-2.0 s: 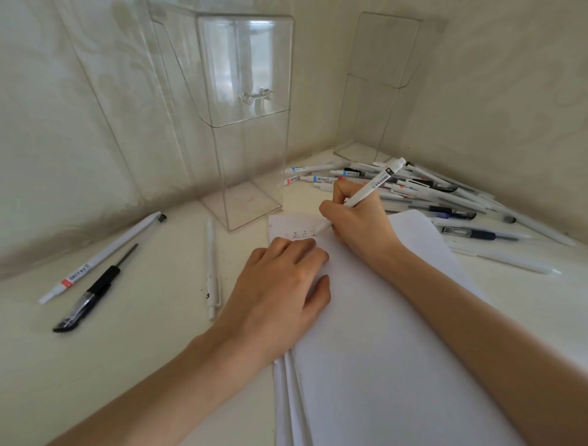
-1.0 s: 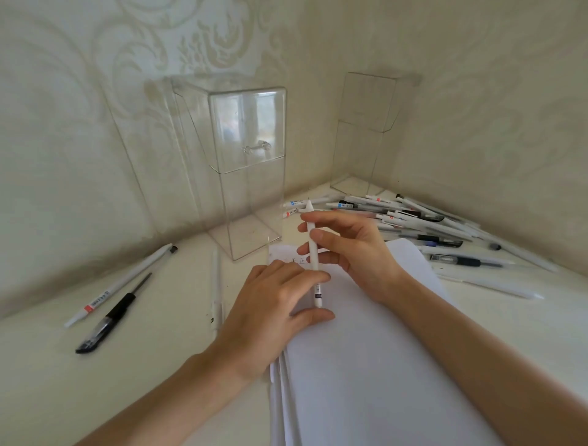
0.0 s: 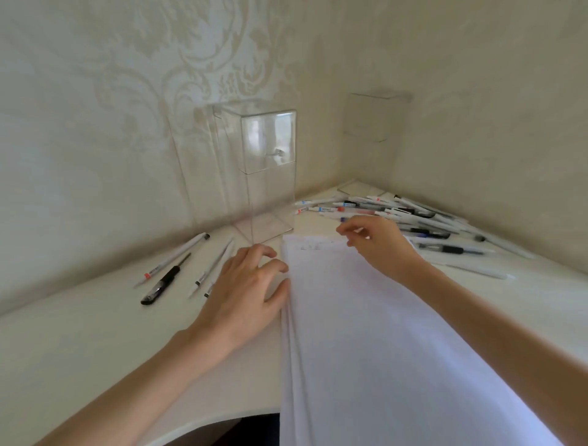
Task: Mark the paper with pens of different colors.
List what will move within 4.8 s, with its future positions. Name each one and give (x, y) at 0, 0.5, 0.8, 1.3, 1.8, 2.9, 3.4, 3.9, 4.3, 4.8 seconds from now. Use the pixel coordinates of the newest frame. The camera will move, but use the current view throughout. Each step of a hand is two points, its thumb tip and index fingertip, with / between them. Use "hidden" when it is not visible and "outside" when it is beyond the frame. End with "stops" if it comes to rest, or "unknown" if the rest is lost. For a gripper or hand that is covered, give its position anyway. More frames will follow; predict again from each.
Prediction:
clear pen with blue end: hidden (345, 217) (333, 237) (374, 228) (353, 242) (333, 230) (338, 236) (381, 214) (364, 218) (356, 222)
left hand: (288, 278)/(282, 273) (325, 278)/(329, 280) (315, 265)/(315, 273) (327, 268)/(313, 257) (326, 263)/(325, 265) (317, 253)/(314, 258) (321, 253)/(313, 264) (333, 276)/(329, 253) (330, 276)/(325, 247) (329, 274)/(321, 245)
right hand: (349, 230)/(335, 233) (359, 218)/(360, 216) (332, 236)/(332, 235) (360, 209)/(353, 236) (324, 240)/(346, 248) (332, 225)/(331, 236) (329, 235)/(329, 242) (350, 210)/(358, 216) (331, 232)/(343, 233) (325, 233)/(337, 234)

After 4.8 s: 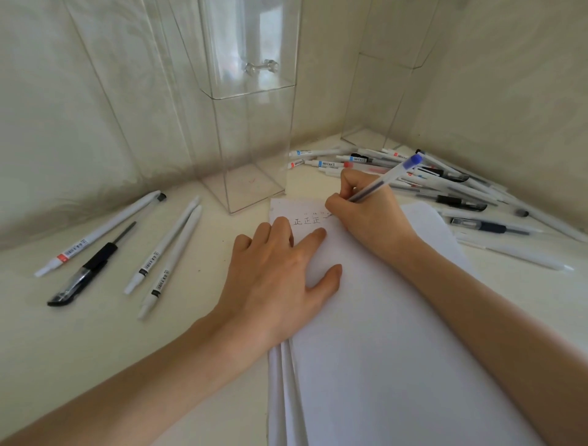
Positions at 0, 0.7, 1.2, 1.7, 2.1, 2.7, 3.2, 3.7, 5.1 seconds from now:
clear pen with blue end: (375, 186) (375, 184) (390, 180) (384, 188) (370, 194) (350, 192) (219, 251) (197, 267) (197, 267)
clear gel pen with black grip: (447, 200) (447, 200) (447, 200) (447, 200) (447, 200) (447, 200) (447, 200) (467, 204) (324, 213)
left hand: (340, 266)/(324, 217) (341, 261)/(324, 216) (307, 243)/(312, 197) (313, 234)/(307, 238) (314, 236)/(317, 237) (316, 225)/(306, 244) (201, 302)/(187, 323) (320, 264)/(301, 240) (315, 229)/(313, 233)
right hand: (329, 199)/(348, 202) (328, 202)/(345, 205) (334, 183)/(355, 195) (354, 165)/(357, 198) (337, 175)/(342, 208) (321, 175)/(336, 208) (362, 132)/(348, 162) (403, 167)/(399, 177) (363, 180)/(368, 191)

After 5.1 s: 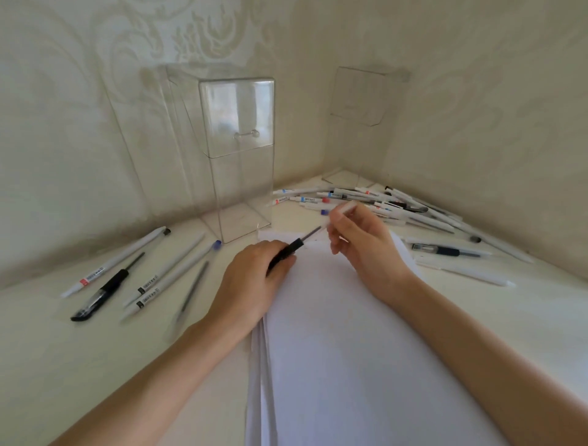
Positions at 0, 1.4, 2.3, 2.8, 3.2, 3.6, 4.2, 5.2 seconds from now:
clear gel pen with black grip: (300, 242) (350, 209) (348, 209) (347, 208) (366, 206) (354, 214) (329, 224) (178, 291)
left hand: (292, 255)/(292, 259) (331, 278)/(319, 248) (324, 267)/(317, 245) (322, 266)/(319, 241) (288, 246)/(283, 239) (301, 253)/(298, 246) (303, 253)/(299, 252) (309, 285)/(308, 264)
right hand: (328, 214)/(333, 223) (320, 226)/(333, 228) (320, 227)/(333, 226) (318, 226)/(335, 227) (321, 197)/(337, 212) (326, 198)/(324, 223) (305, 222)/(297, 228) (411, 248)/(404, 251)

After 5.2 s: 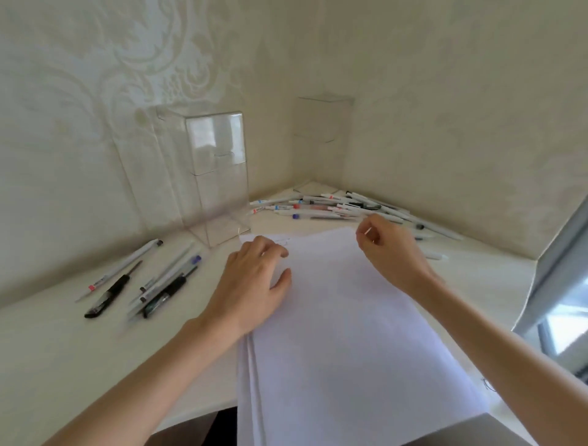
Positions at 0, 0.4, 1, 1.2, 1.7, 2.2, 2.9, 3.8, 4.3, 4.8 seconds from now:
white retractable pen with black label: (430, 256) (404, 249) (338, 221) (355, 217) (331, 215) (329, 215) (327, 215) (282, 242) (218, 261) (202, 278)
clear gel pen with black grip: (418, 238) (418, 238) (418, 238) (418, 238) (418, 238) (418, 238) (418, 238) (418, 238) (418, 238) (390, 229)
left hand: (284, 270)/(282, 254) (303, 272)/(306, 267) (298, 281)/(306, 267) (298, 281)/(303, 263) (295, 277)/(303, 244) (293, 277)/(301, 240) (294, 276)/(302, 240) (301, 283)/(300, 260) (227, 297)/(234, 274) (293, 274)/(295, 267)
right hand: (363, 234)/(358, 237) (392, 240)/(392, 237) (298, 222)/(317, 217) (340, 189)/(323, 194) (299, 226)/(311, 225) (298, 226)/(306, 225) (297, 228)/(309, 226) (282, 226)/(272, 213) (282, 229)/(271, 227) (368, 227)/(357, 227)

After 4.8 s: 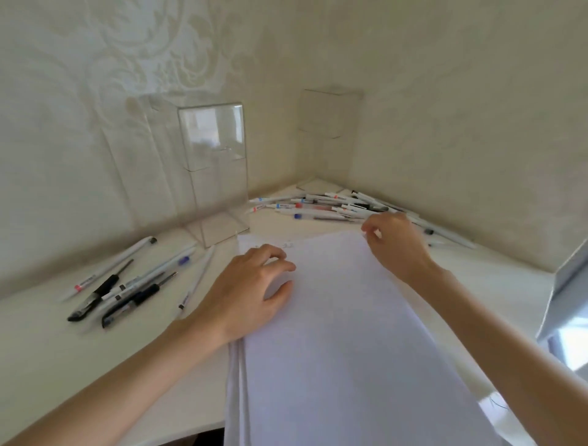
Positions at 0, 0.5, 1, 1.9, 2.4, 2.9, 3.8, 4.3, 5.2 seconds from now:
clear gel pen with black grip: (384, 234) (361, 224) (291, 260) (309, 248) (332, 215) (327, 215) (326, 215) (329, 216) (299, 238)
left hand: (291, 282)/(294, 272) (288, 261)/(284, 254) (271, 260)/(272, 259) (296, 259)/(297, 278) (302, 277)/(295, 280) (299, 274)/(298, 269) (300, 273)/(298, 268) (284, 255)/(281, 254) (285, 256)/(282, 265)
right hand: (373, 231)/(362, 231) (352, 224)/(348, 227) (308, 259)/(306, 254) (295, 255)/(311, 257) (296, 229)/(311, 231) (298, 230)/(310, 231) (297, 231)/(312, 231) (282, 224)/(297, 222) (283, 244)/(275, 251)

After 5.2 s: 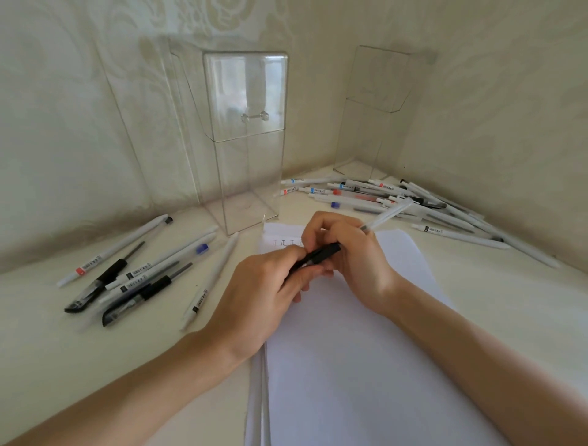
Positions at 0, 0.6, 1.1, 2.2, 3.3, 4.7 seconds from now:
clear gel pen with black grip: (345, 240) (184, 261) (173, 283) stops
white retractable pen with black label: (459, 235) (459, 235) (454, 235) (404, 220) (390, 209) (399, 202)
left hand: (327, 264)/(323, 276) (169, 279)/(162, 276) (360, 315)/(362, 276) (352, 309)/(351, 293) (351, 298)/(370, 251) (353, 302)/(368, 257)
right hand: (322, 243)/(312, 252) (389, 152)/(367, 184) (450, 236)/(445, 229) (344, 225)/(378, 214) (349, 221)/(363, 224) (346, 196)/(366, 216)

